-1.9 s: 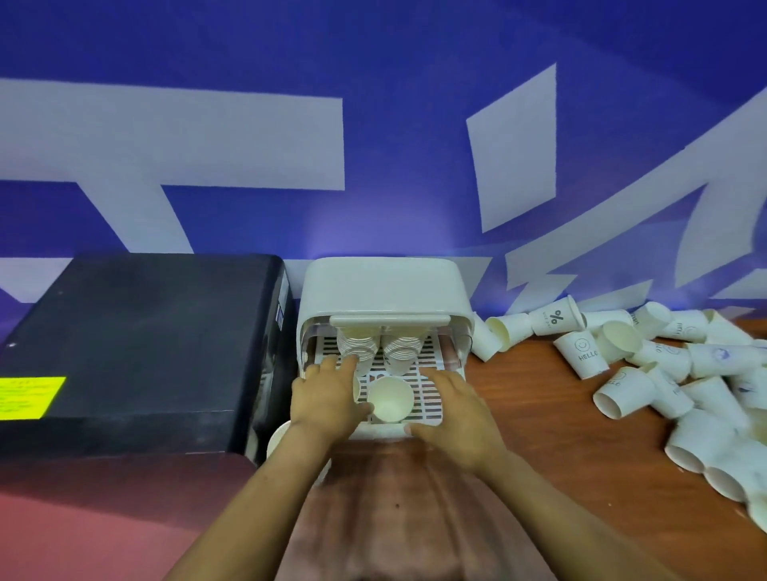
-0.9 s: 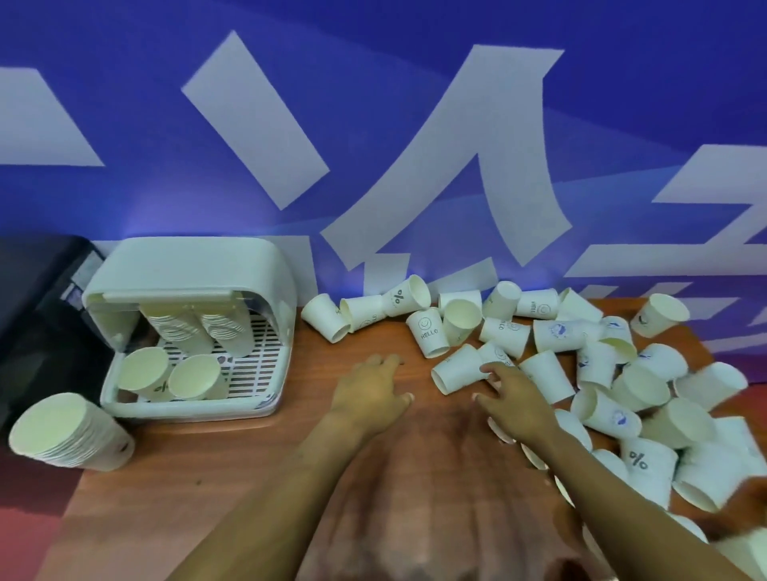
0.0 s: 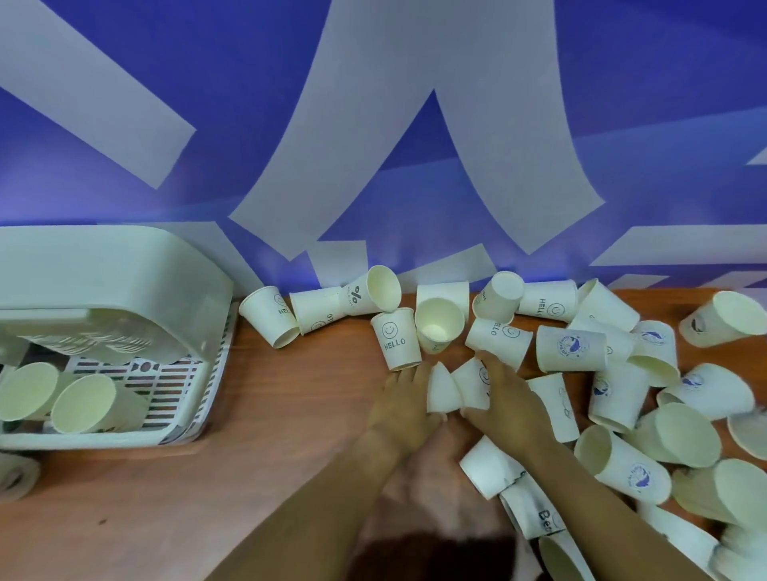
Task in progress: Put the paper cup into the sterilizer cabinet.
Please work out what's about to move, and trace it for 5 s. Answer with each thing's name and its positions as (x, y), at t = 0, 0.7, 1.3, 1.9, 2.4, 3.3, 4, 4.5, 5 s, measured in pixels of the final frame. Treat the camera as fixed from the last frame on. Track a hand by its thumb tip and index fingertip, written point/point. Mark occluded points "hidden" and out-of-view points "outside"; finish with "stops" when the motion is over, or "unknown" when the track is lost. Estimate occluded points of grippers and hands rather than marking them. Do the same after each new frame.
white paper cup: (441, 389) (363, 422) (144, 482) outside outside (30, 397) (15, 402) stops
white paper cup: (472, 383) (442, 388) (244, 456) (0, 455) (35, 389) (87, 401) stops
left hand: (445, 412)/(431, 360) (378, 457)/(344, 402) (138, 525)/(122, 417) outside outside (13, 430)/(26, 355) (63, 463)/(94, 408) (249, 412)/(251, 355) (307, 334)/(297, 287)
right hand: (460, 406)/(479, 349) (424, 414)/(456, 341) (198, 497)/(263, 402) outside/(8, 416) outside/(36, 351) (53, 427)/(106, 371) (147, 468)/(189, 413) (310, 394)/(327, 342) (357, 304)/(393, 269)

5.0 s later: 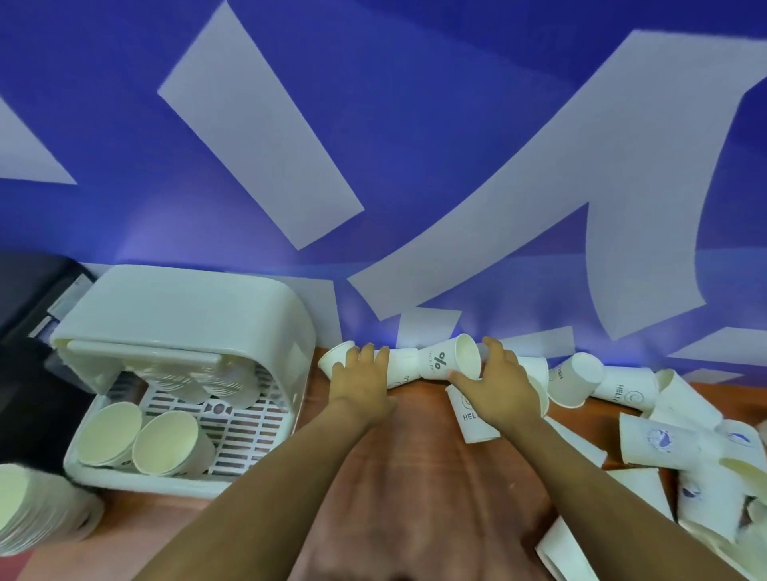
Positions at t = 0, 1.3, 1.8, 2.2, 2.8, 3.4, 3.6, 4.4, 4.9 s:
white paper cup with HELLO print: (401, 365) (392, 410) (251, 462) (126, 446) (66, 397) (100, 419) (129, 419) (136, 431) (109, 433)
white paper cup with percent sign: (451, 358) (477, 406) (366, 458) (242, 486) (152, 437) (171, 422) (174, 426) (176, 440) (172, 438)
left hand: (392, 395)/(384, 346) (383, 447)/(360, 382) (235, 495)/(237, 400) (86, 484)/(102, 400) (29, 424)/(35, 354) (73, 441)/(85, 377) (105, 438)/(117, 381) (117, 451)/(131, 380) (131, 491)/(155, 443)
right hand: (450, 372)/(482, 340) (455, 411)/(509, 362) (335, 476)/(395, 388) (187, 504)/(250, 413) (82, 477)/(143, 390) (114, 450)/(168, 382) (121, 446)/(178, 383) (138, 460)/(185, 407) (198, 504)/(219, 477)

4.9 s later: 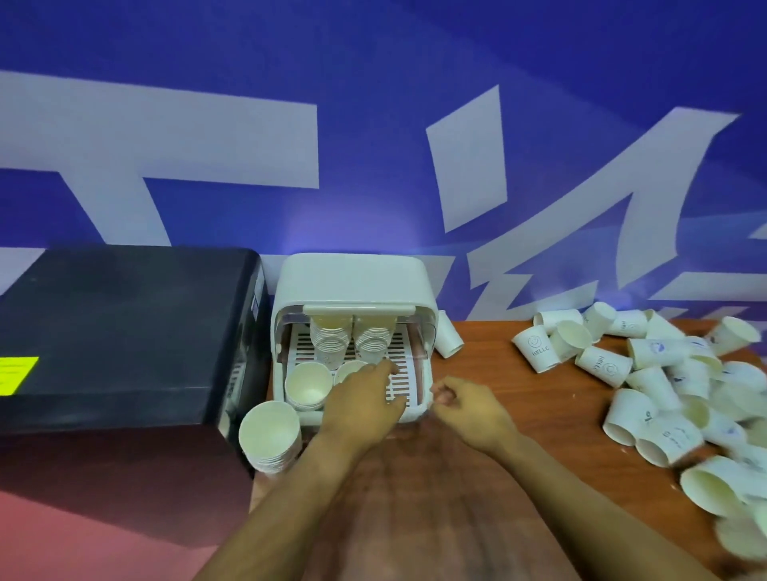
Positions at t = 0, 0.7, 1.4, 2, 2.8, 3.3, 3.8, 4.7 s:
white paper cup: (447, 334) (447, 334) (447, 319) (480, 336) (525, 356) (492, 384) (380, 375) (313, 365)
white paper cup with HELLO print: (536, 349) (536, 349) (531, 343) (516, 360) (556, 373) (529, 373) (446, 369) (370, 358)
left hand: (404, 389)/(398, 363) (516, 384)/(496, 352) (478, 338)/(453, 306) (492, 338)/(468, 318) (547, 378)/(505, 338) (510, 407)/(476, 352) (396, 405)/(369, 335) (320, 386)/(308, 331)
right hand: (431, 402)/(428, 389) (550, 378)/(543, 356) (533, 346)/(537, 316) (524, 356)/(526, 334) (567, 386)/(564, 344) (536, 391)/(545, 346) (440, 392)/(466, 350) (365, 380)/(386, 330)

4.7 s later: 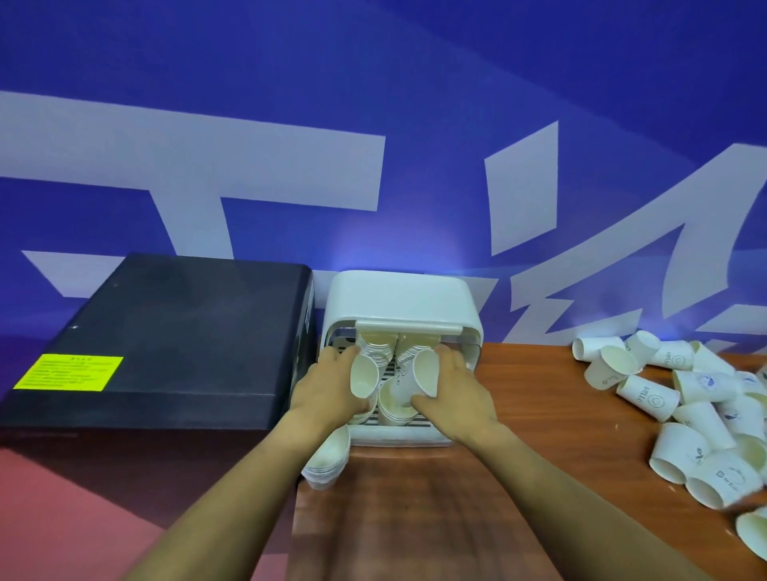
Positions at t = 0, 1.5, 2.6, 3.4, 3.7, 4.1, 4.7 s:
white paper cup: (363, 379) hidden (359, 398) stops
white paper cup with HELLO print: (416, 375) (398, 400) stops
left hand: (370, 400)/(358, 345) (396, 406)/(389, 358) outside/(678, 509) outside outside outside outside
right hand: (413, 396)/(433, 348) (437, 424)/(452, 386) outside outside outside outside outside

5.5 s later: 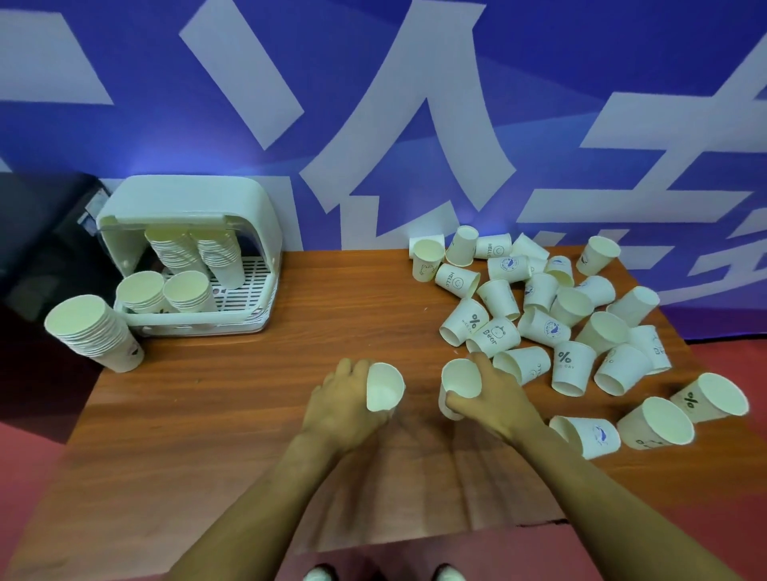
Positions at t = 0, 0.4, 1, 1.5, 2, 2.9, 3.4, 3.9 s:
white paper cup: (383, 388) (319, 375) (270, 328) (191, 293) (125, 263) (181, 299) (161, 290) (161, 290)
white paper cup: (459, 386) (390, 378) (329, 324) (238, 265) (129, 242) (177, 282) stops
left hand: (391, 408)/(373, 361) (318, 394)/(303, 348) (270, 332)/(246, 295) (173, 291)/(150, 250) (90, 256)/(71, 222) (139, 294)/(132, 263) (141, 273)/(147, 247) (337, 350)/(337, 328)
right hand: (449, 396)/(464, 359) (379, 387)/(397, 353) (319, 333)/(333, 299) (226, 280)/(245, 237) (115, 258)/(138, 220) (150, 293)/(200, 258) (189, 313)/(214, 288) (395, 376)/(407, 353)

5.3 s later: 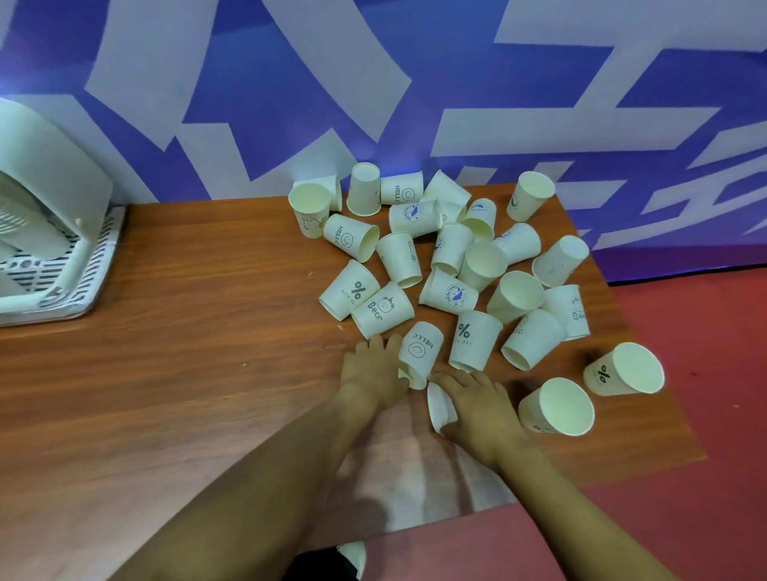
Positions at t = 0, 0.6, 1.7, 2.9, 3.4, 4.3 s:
white paper cup with HELLO print: (418, 353) (391, 346) outside outside outside outside
white paper cup with blue logo: (442, 407) (423, 384) outside outside outside outside
left hand: (408, 377)/(396, 334) (397, 374)/(375, 325) outside outside outside outside
right hand: (439, 415)/(429, 366) (415, 406)/(419, 346) outside outside outside outside/(25, 289)

